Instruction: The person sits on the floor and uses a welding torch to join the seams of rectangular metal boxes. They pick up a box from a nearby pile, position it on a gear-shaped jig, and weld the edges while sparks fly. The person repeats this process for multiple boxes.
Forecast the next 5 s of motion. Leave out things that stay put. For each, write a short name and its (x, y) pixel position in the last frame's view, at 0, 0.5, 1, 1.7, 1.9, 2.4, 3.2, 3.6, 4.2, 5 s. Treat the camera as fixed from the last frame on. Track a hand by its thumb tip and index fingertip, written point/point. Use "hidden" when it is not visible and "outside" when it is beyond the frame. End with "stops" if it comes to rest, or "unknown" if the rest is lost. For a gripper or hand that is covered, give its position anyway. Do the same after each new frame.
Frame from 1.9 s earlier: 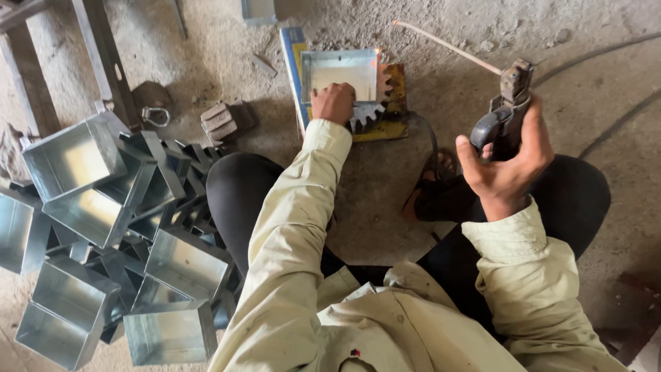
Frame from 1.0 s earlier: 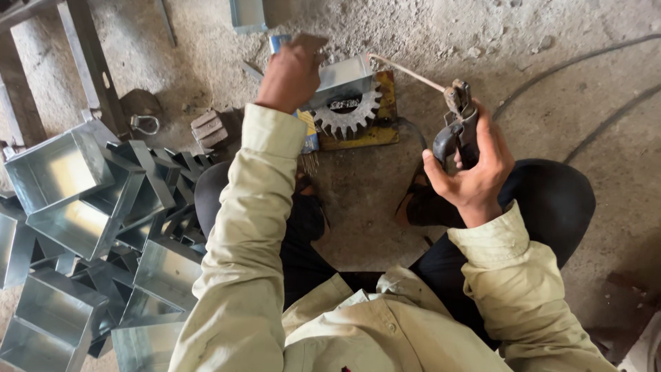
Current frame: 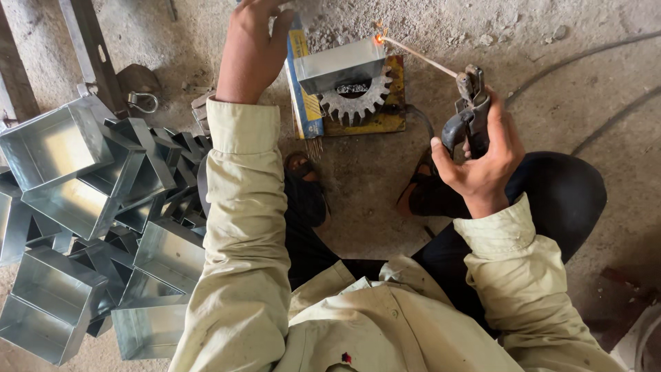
welding electrode holder with rod: (471, 114) (470, 111) (470, 107) (497, 108) (486, 107) (474, 111) (470, 145) (467, 145) stops
open rectangular sheet-metal box: (340, 65) (340, 65) (340, 65) (328, 40) (335, 29) (339, 30) stops
left hand: (287, 12)/(286, 1) (291, 13)/(287, 8) (288, 18)/(290, 13) (339, 25)/(320, 15) (336, 29)/(335, 27) (333, 30)/(335, 31) (337, 27)/(340, 35) (340, 25)/(341, 35) (343, 27)/(345, 38) (337, 30)/(322, 24)
right hand: (436, 135)/(490, 89) (436, 134)/(488, 87) (439, 134)/(485, 84) (451, 131)/(509, 88) (447, 133)/(500, 82) (442, 136)/(494, 86) (431, 155)/(472, 135) (430, 156)/(477, 131) (430, 155)/(467, 139) (427, 155)/(470, 133)

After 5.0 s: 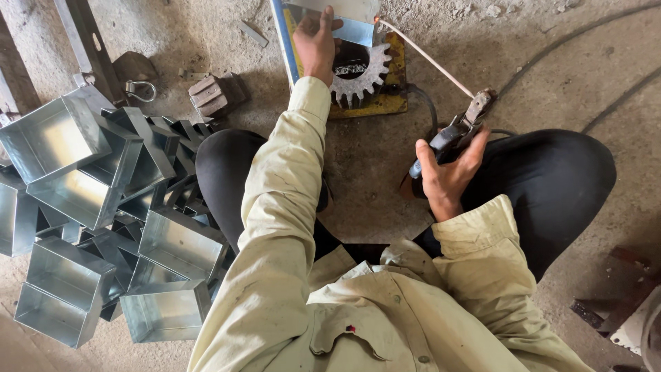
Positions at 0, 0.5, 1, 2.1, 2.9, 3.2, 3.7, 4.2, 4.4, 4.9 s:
welding electrode holder with rod: (460, 128) (462, 125) (473, 126) (505, 104) (509, 94) (504, 97) (474, 103) (463, 106) stops
open rectangular sheet-metal box: (335, 17) (337, 17) (334, 22) (206, 19) stops
open rectangular sheet-metal box: (54, 138) (54, 138) (54, 138) (54, 138) (115, 29) (332, 48) (346, 36) (346, 47) stops
left hand: (329, 15)/(313, 9) (327, 14)/(330, 17) (326, 18)/(328, 17) (68, 60)/(43, 78) (108, 48)/(106, 25) (333, 52)/(306, 39) (335, 56)/(333, 19) (323, 11)/outside outside (321, 5)/outside
right hand: (422, 143)/(465, 118) (425, 139)/(462, 117) (433, 138)/(475, 118) (484, 115)/(521, 76) (468, 112)/(511, 83) (460, 116)/(507, 90) (434, 123)/(480, 84) (426, 126)/(469, 88) (431, 125)/(475, 84) (429, 128)/(472, 89)

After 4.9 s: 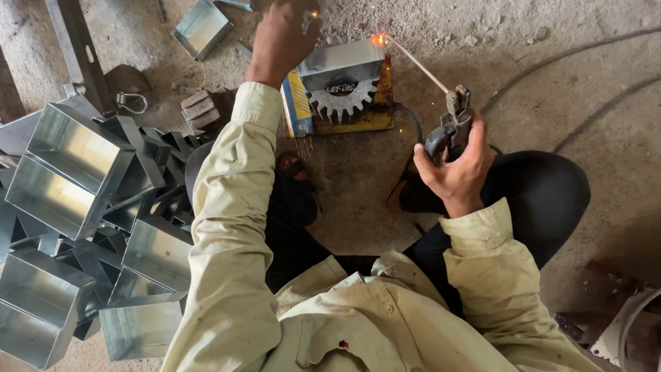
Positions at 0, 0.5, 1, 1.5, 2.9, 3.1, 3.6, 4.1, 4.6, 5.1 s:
welding electrode holder with rod: (453, 126) (452, 124) (454, 123) (478, 118) (461, 119) (458, 121) (454, 121) (454, 124) (453, 121) (453, 118)
open rectangular sheet-metal box: (341, 65) (341, 65) (341, 65) (341, 65) (333, 37) (334, 38) (330, 36) (333, 36) (331, 37) (336, 40)
left hand: (319, 20)/(315, 9) (314, 15)/(312, 7) (314, 11)/(307, 6) (331, 23)/(318, 6) (330, 37)/(335, 41) (332, 36)/(336, 42) (331, 36)/(337, 43) (331, 35)/(337, 44) (322, 38)/(336, 43) (337, 41)/(343, 49)
right hand: (420, 142)/(461, 108) (420, 142)/(460, 109) (419, 141)/(461, 109) (435, 132)/(483, 107) (423, 138)/(464, 109) (422, 142)/(461, 111) (420, 140)/(460, 105) (419, 142)/(456, 112) (419, 139)/(460, 109) (419, 139)/(457, 107)

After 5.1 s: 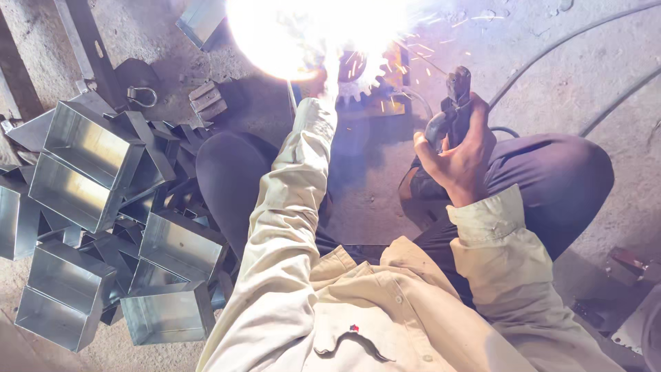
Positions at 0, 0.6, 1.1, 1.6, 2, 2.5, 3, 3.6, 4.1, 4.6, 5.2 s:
welding electrode holder with rod: (454, 109) (491, 99) (498, 97) (470, 101) (464, 104) (466, 99) (461, 101) (464, 98) (485, 95) (469, 99) (460, 101)
open rectangular sheet-metal box: (333, 31) (339, 35) (331, 35) (345, 35) (342, 40) (342, 40) (342, 40) (342, 40) (346, 37) (331, 22) (334, 17)
left hand: (335, 32)/(342, 40) (364, 52)/(355, 41) (340, 19)/(342, 20) (346, 19)/(347, 16) outside outside outside outside (362, 47)/outside (324, 9)/(320, 8) (328, 21)/(334, 20)
right hand: (419, 132)/(459, 96) (441, 117)/(494, 92) (451, 115)/(498, 85) (431, 123)/(478, 89) (426, 123)/(471, 88) (430, 121)/(473, 88) (425, 120)/(462, 99) (427, 121)/(469, 84) (440, 112)/(492, 80) (429, 118)/(470, 92) (426, 123)/(465, 88)

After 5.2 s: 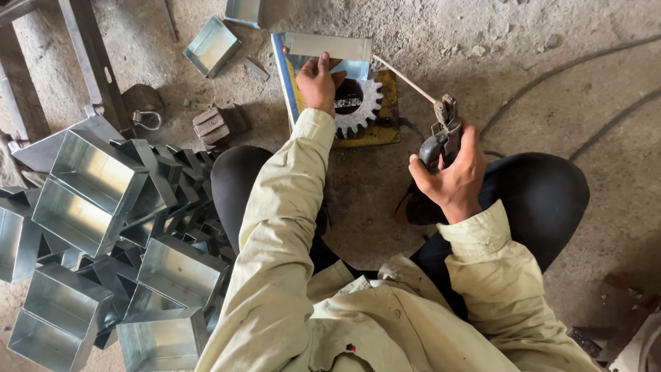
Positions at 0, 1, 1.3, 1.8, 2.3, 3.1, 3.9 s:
welding electrode holder with rod: (445, 134) (444, 132) (445, 131) (444, 130) (467, 135) (460, 135) (449, 134)
open rectangular sheet-metal box: (161, 341) (161, 341) (161, 341) (161, 341) (161, 341) (161, 341) (119, 318)
left hand: (324, 56)/(330, 55) (327, 54)/(334, 57) (329, 55)/(337, 61) (331, 53)/(335, 64) (319, 57)/(325, 63) (125, 111)/(109, 104) (129, 314)/(122, 323)
right hand: (414, 154)/(450, 122) (414, 153)/(449, 120) (414, 150)/(450, 118) (414, 150)/(449, 126) (424, 148)/(473, 123) (428, 154)/(469, 118) (420, 154)/(454, 123)

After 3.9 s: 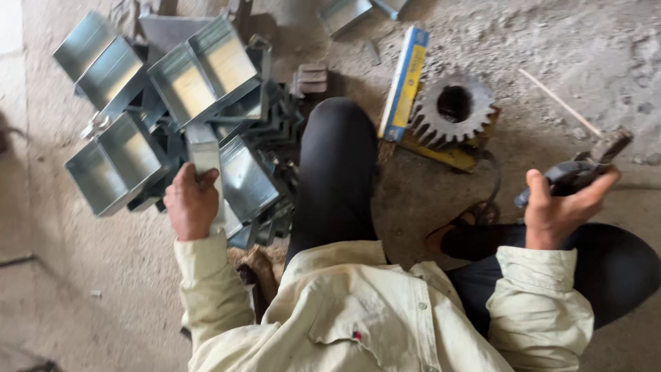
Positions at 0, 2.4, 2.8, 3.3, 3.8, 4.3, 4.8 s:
welding electrode holder with rod: (578, 172) (581, 164) (580, 162) (598, 170) (597, 169) (577, 162) (576, 163)
open rectangular sheet-metal box: (205, 170) (486, 77) (486, 77) (486, 77) (481, 56) (485, 58) (483, 61)
right hand: (537, 177)/(588, 165) (539, 168)/(591, 159) (538, 166)/(595, 154) (550, 167)/(603, 170) (551, 168)/(603, 165) (534, 164)/(583, 158) (533, 166)/(585, 155)

